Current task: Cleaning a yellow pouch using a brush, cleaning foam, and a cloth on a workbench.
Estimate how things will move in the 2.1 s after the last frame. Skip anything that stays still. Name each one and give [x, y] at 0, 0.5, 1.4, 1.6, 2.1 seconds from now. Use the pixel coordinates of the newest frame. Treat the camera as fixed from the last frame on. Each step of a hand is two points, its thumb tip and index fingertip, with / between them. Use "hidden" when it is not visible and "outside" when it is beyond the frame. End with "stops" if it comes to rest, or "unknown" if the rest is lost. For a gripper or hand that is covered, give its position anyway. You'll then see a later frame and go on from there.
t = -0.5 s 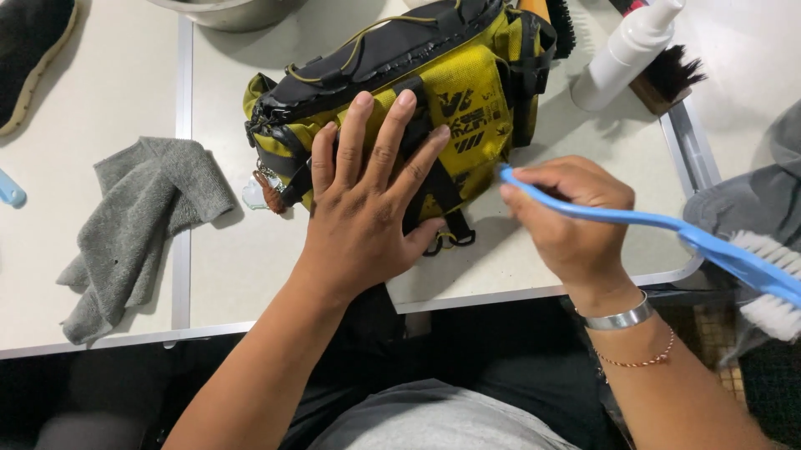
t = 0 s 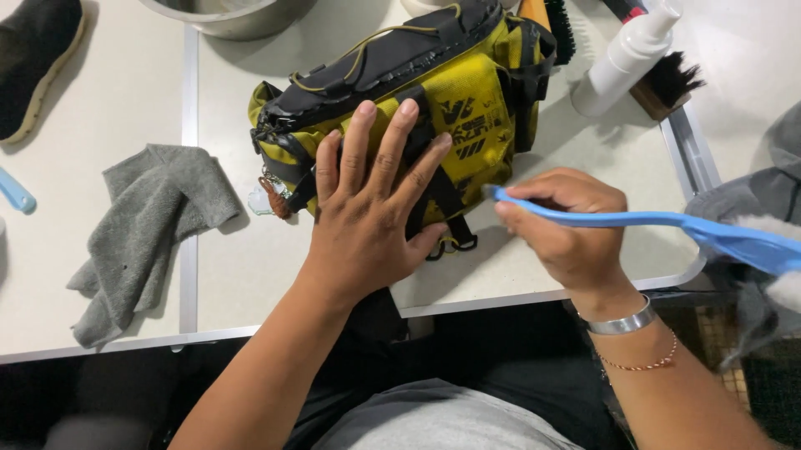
long blue brush with white bristles: [676, 222] [712, 229] [589, 165] stops
white foam pump bottle: [622, 63] [622, 63] [622, 63] [624, 63] [597, 191]
right hand: [497, 203]/[502, 200] [579, 170]/[566, 166] [595, 164]/[635, 125] [595, 92]/[715, 0] [581, 180]/[628, 100]

